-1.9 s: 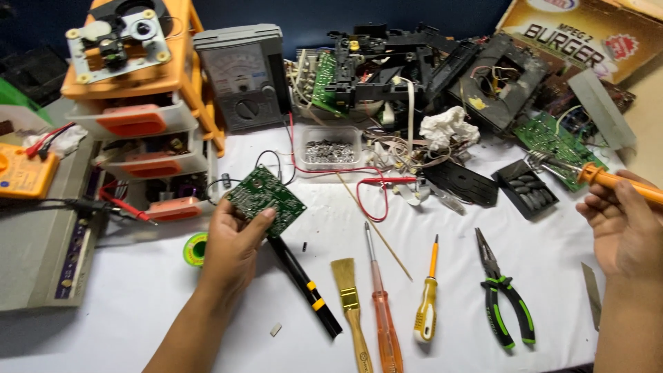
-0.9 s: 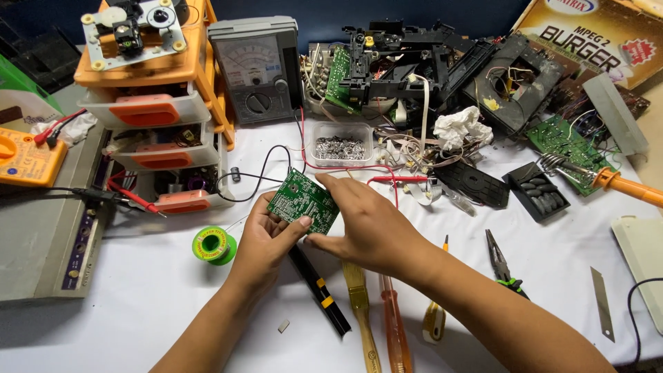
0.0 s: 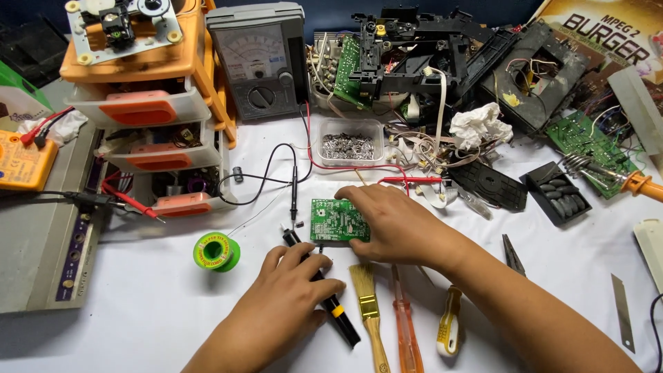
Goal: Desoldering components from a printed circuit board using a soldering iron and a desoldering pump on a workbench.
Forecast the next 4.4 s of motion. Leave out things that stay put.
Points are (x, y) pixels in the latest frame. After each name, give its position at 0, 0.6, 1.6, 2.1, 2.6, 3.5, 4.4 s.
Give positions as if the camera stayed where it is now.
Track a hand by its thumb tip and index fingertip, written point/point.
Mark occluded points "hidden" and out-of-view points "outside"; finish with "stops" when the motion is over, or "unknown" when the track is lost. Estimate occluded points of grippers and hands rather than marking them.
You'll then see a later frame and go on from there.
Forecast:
orange soldering iron: (648, 189) (648, 189) (657, 189) (643, 154) (626, 113) (416, 206) (408, 207)
black and yellow desoldering pump: (321, 287) (281, 241) (218, 215) (208, 209) (211, 205) (237, 187) (240, 186)
left hand: (322, 315)/(339, 292) (300, 254)/(293, 228) (233, 236)/(229, 190) (208, 230)/(228, 189) (205, 228)/(227, 185) (241, 195)/(248, 166) (247, 194)/(253, 171)
right hand: (355, 243)/(341, 201) (357, 244)/(338, 187) outside unknown

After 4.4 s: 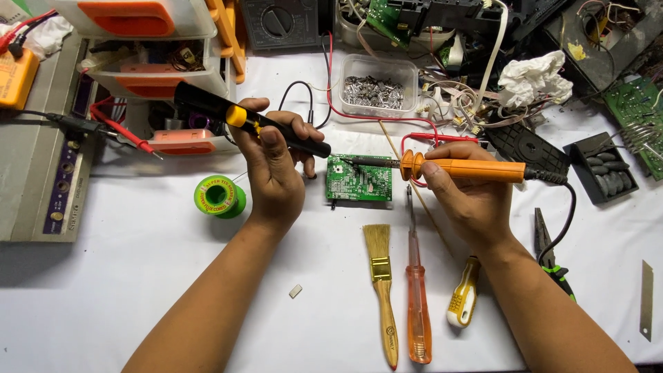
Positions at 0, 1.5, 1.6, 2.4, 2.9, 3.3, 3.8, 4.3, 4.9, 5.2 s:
orange soldering iron: (443, 169) (441, 170) (442, 170) (440, 170) (474, 161) (545, 152) (612, 156) (624, 151) (577, 151) (567, 151)
black and yellow desoldering pump: (253, 122) (254, 121) (254, 122) (269, 118) (232, 109) (220, 83) outside outside (297, 135) (329, 144)
left hand: (262, 134)/(268, 107) (263, 132)/(270, 107) (263, 131)/(270, 107) (278, 130)/(286, 108) (248, 120)/(244, 87) (243, 90)/(236, 58) outside outside (328, 130)/(316, 119) (347, 174)/(332, 134)
right hand: (432, 162)/(433, 152) (431, 166)/(432, 156) (431, 167)/(432, 157) (430, 167)/(432, 154) (456, 156)/(458, 150) (515, 140)/(513, 135) (535, 137)/(533, 131) (538, 134)/(532, 131) (523, 134)/(518, 131) (526, 132)/(521, 129)

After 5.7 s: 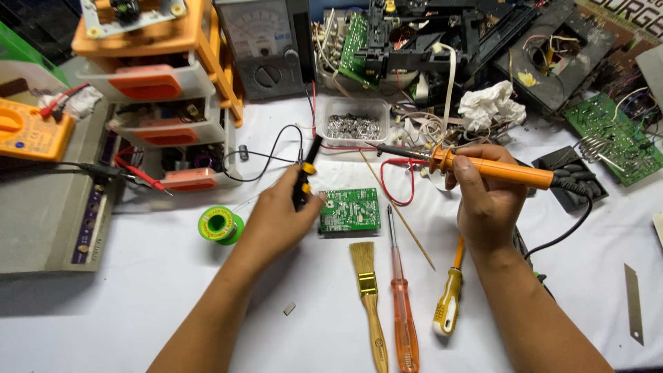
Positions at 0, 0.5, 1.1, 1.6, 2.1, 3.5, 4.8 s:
orange soldering iron: (471, 166) (428, 189) (419, 196) (416, 198) stops
black and yellow desoldering pump: (305, 178) (233, 156) (256, 163) (263, 163) stops
left hand: (322, 198)/(309, 173) (239, 163)/(240, 142) (259, 175)/(265, 147) (268, 175)/(276, 149) stops
right hand: (460, 156)/(460, 152) (415, 183)/(416, 175) (408, 192)/(409, 185) (404, 195)/(405, 188) stops

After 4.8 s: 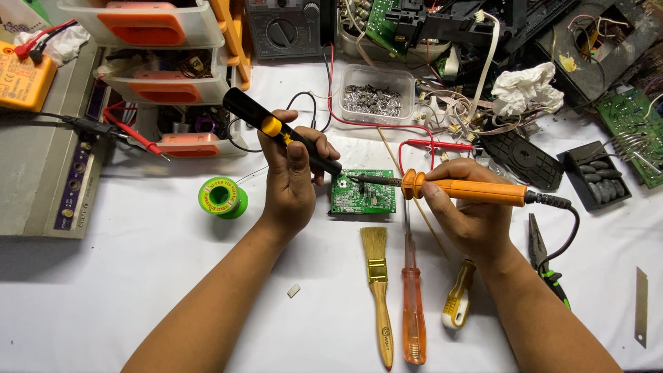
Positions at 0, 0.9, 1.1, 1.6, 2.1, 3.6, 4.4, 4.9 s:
orange soldering iron: (443, 188) (443, 186) (443, 186) (478, 173) (464, 181) (439, 193) stops
black and yellow desoldering pump: (283, 133) (283, 133) (283, 133) (251, 129) (236, 130) (285, 137) stops
left hand: (290, 146)/(298, 120) (290, 146)/(298, 120) (291, 147)/(298, 120) (249, 142)/(261, 110) (237, 143)/(249, 113) (288, 148)/(302, 130) stops
right hand: (429, 182)/(432, 176) (429, 179)/(429, 175) (430, 177)/(429, 173) (464, 166)/(463, 162) (446, 174)/(449, 170) (425, 185)/(426, 179) stops

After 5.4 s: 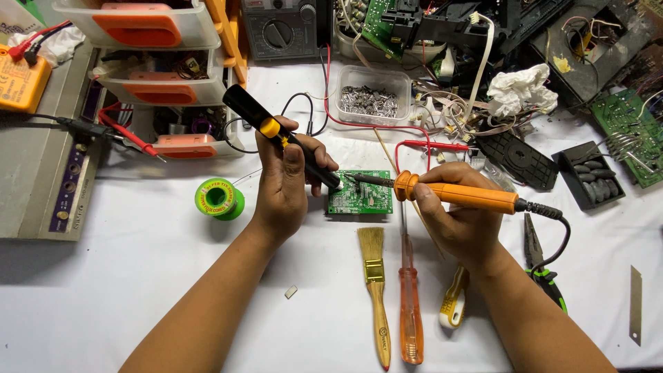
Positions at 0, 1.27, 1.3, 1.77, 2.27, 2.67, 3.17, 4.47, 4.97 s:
orange soldering iron: (436, 192) (440, 191) (441, 191) (435, 193) (448, 188) (531, 168) outside outside outside
black and yellow desoldering pump: (282, 138) (281, 136) (282, 137) (281, 137) (274, 135) (240, 131) (231, 132) (205, 130) (191, 137)
left hand: (285, 149)/(299, 131) (285, 148)/(299, 129) (285, 148)/(299, 129) (286, 148)/(299, 130) (271, 146)/(285, 125) (236, 141)/(253, 114) (235, 142)/(247, 123) (203, 133)/(201, 104) (213, 154)/(211, 121)
right hand: (422, 182)/(425, 179) (424, 181)/(425, 179) (426, 180)/(425, 178) (419, 182)/(422, 180) (434, 177)/(436, 175) (513, 152)/(508, 156) outside outside outside

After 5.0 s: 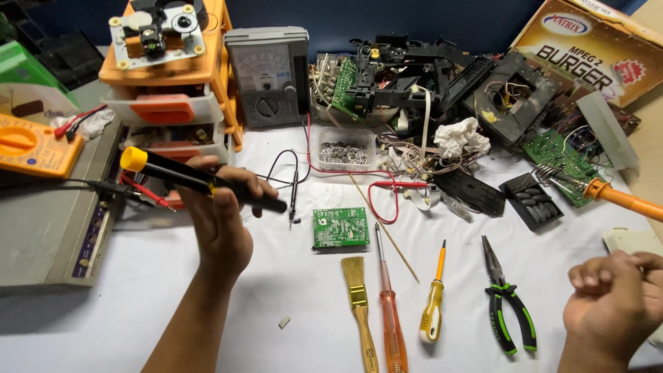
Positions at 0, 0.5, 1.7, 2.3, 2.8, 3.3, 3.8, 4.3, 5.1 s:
small green circuit board: (341, 228) (341, 228) (347, 221) (359, 194) (363, 202) stops
black and yellow desoldering pump: (205, 182) (289, 270) (272, 272) stops
left hand: (222, 192)/(220, 171) (295, 291)/(299, 263) (284, 184)/(285, 152) (317, 201)/(320, 176) (322, 206)/(326, 185) (322, 208)/(326, 188) (329, 216)/(328, 190) (327, 211)/(324, 185) (326, 211)/(324, 187)
right hand: (612, 259)/(629, 263) (425, 245)/(428, 229) (350, 240)/(343, 200) (388, 182)/(347, 198) (394, 188)/(349, 204) (393, 190)/(349, 205) (393, 190)/(351, 202) (390, 191)/(349, 206) (389, 192)/(348, 209)

